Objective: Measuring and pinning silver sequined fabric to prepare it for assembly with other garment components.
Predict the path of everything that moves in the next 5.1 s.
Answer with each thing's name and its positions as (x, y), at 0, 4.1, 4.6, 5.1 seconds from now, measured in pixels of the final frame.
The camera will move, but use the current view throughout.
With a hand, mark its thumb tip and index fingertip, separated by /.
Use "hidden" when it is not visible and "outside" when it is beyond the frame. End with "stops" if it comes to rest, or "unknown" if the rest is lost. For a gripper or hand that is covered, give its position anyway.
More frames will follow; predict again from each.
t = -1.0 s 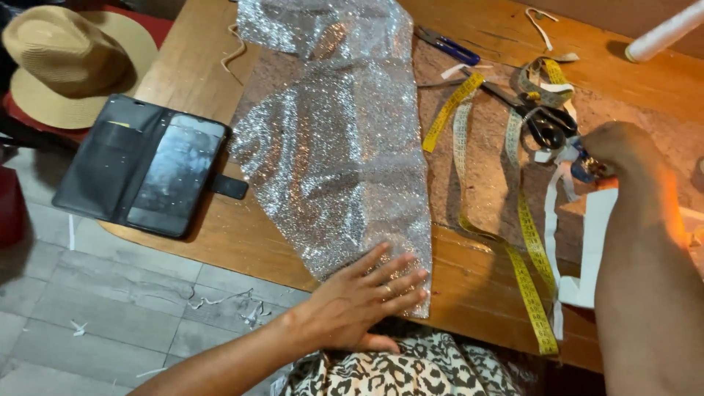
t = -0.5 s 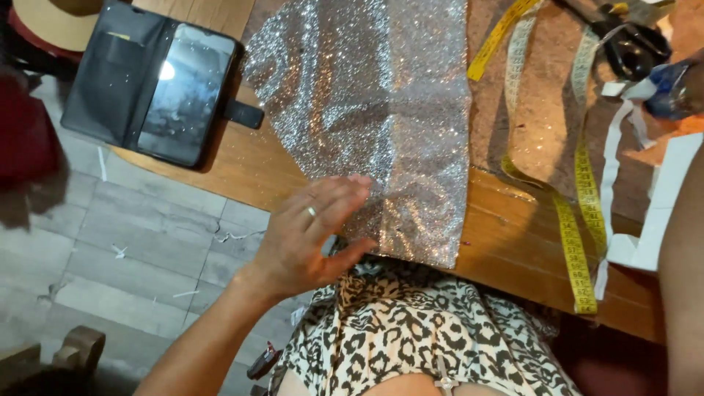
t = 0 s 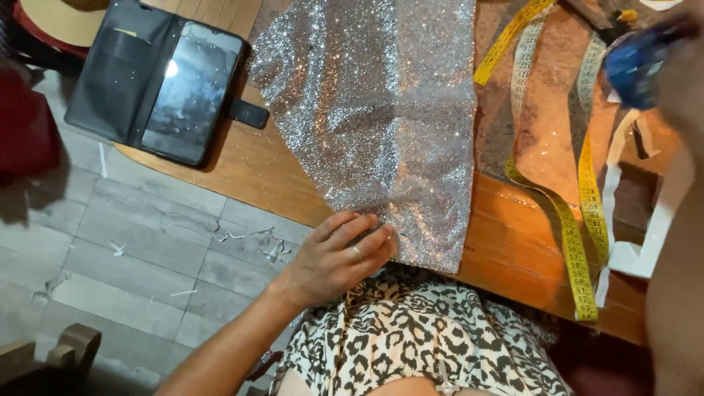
silver sequined fabric with white lining: (380, 110) (431, 130) (435, 130) (425, 97)
blue pin container: (640, 68) (528, 153) stops
right hand: (650, 64)/(620, 37) (425, 275)/(405, 258) (428, 269)/(411, 252) (424, 283)/(410, 259)

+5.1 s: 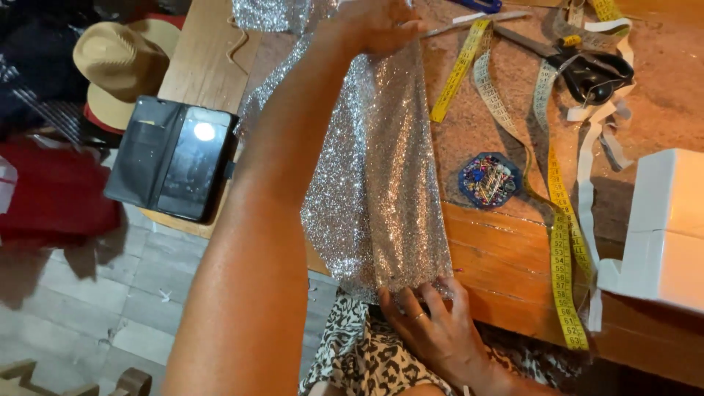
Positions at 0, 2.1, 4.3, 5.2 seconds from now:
silver sequined fabric with white lining: (374, 143) (375, 158) (374, 139) (347, 119)
left hand: (421, 24)/(416, 12) (378, 86)/(366, 68) (417, 41)/(412, 13) (369, 195)/(352, 135)
right hand: (407, 313)/(383, 290) (411, 313)/(389, 290) (392, 307)/(391, 303) (399, 308)/(396, 297)

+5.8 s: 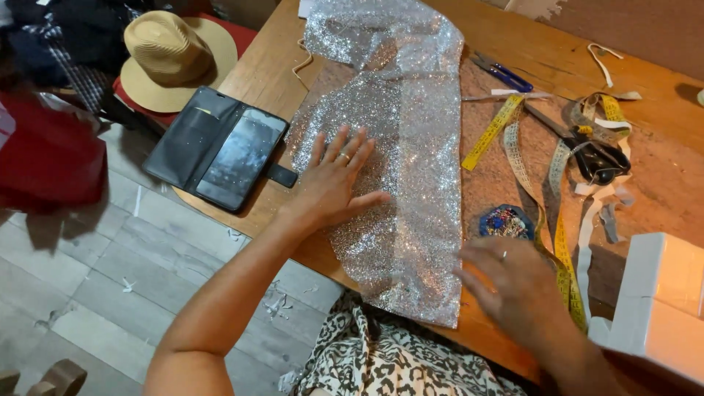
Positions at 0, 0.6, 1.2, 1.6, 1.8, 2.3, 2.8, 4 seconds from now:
left hand: (389, 197)/(373, 139) (390, 218)/(380, 166) (378, 215)/(372, 173) (365, 188)/(350, 155) (365, 187)/(353, 156) (375, 178)/(367, 149) (491, 152)/(483, 144) (434, 327)/(440, 324)
right hand: (457, 276)/(459, 253) (402, 309)/(416, 290) (430, 289)/(424, 271) (455, 178)/(454, 162) (466, 156)/(462, 145) (527, 133)/(526, 128) (599, 156)/(611, 157) (487, 158)/(490, 155)

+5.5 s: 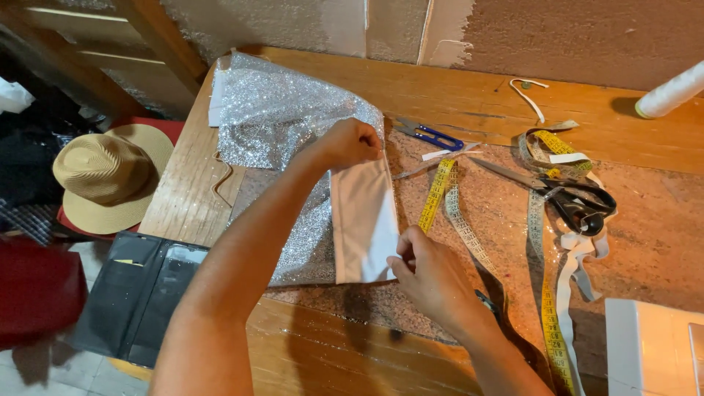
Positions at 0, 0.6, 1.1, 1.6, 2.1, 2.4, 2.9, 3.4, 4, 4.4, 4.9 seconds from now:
silver sequined fabric with white lining: (321, 187) (323, 188) (314, 175) (329, 170) (328, 176) (322, 178) (327, 182) (329, 182) (329, 176) (328, 185) (308, 201)
left hand: (377, 155)/(378, 158) (374, 141)/(368, 151) (365, 155)/(344, 150) (374, 148)/(355, 135) (374, 152)/(358, 136) (376, 153)/(373, 135) (379, 153)/(373, 133) (381, 153)/(373, 133) (366, 145)/(356, 133) (301, 228)/(294, 229) (391, 265)/(393, 245)
right hand: (390, 260)/(402, 262) (390, 258)/(400, 260) (381, 265)/(400, 259) (393, 257)/(398, 258) (389, 263)/(392, 264) (425, 240)/(414, 232) (397, 253)/(406, 257) (400, 264)/(406, 259) (401, 263)/(406, 258) (402, 271)/(399, 255) (413, 278)/(409, 254)

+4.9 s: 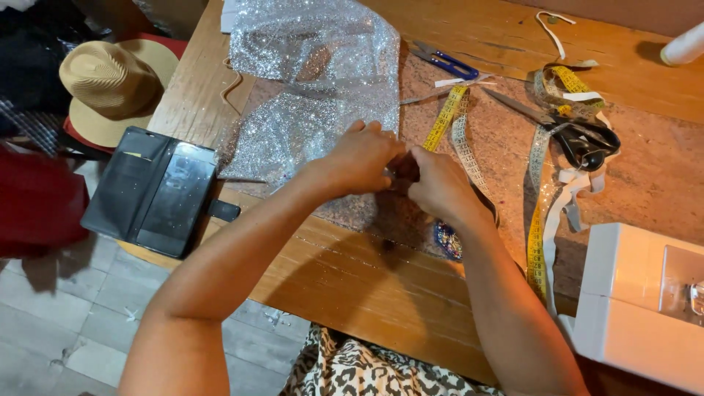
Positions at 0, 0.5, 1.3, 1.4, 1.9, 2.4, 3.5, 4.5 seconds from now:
silver sequined fabric with white lining: (313, 105) (318, 106) (302, 110) (301, 113) (307, 116) (300, 108) stops
straight sewing pin: hidden hidden (493, 192) (494, 191) (497, 194) (444, 115) (337, 165) (334, 171)
left hand: (388, 185)/(391, 167) (390, 191)/(388, 190) (356, 185)/(350, 184) (349, 185)/(347, 181) (345, 183)/(343, 176) stops
right hand: (407, 195)/(406, 174) (488, 157)/(483, 160) (504, 213)/(512, 228) (501, 214)/(504, 207) (496, 206)/(507, 208) (449, 129)/(447, 117) (338, 158)/(336, 152) (341, 169)/(334, 164)

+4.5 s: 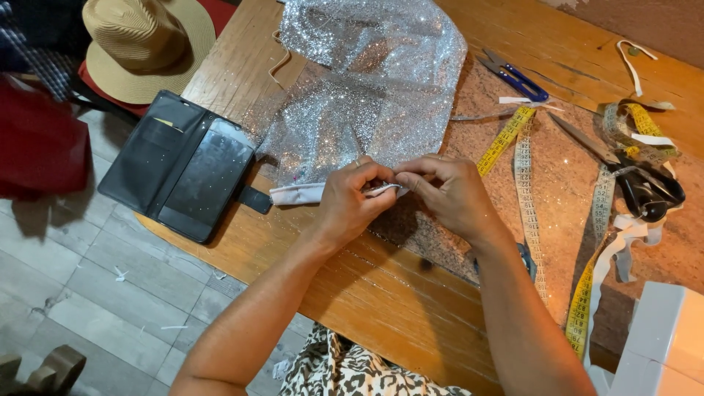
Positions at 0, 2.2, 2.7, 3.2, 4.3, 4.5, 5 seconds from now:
silver sequined fabric with white lining: (363, 99) hidden (376, 227) (357, 232) stops
blue pin container: (526, 262) (526, 262) (509, 287) (540, 202) (561, 199) stops
right hand: (402, 181)/(394, 174) (504, 357)/(455, 313) (495, 316)/(501, 287) (532, 223)/(533, 220) (423, 125)/(422, 125) (429, 121)/(426, 121) (426, 171)/(427, 174)

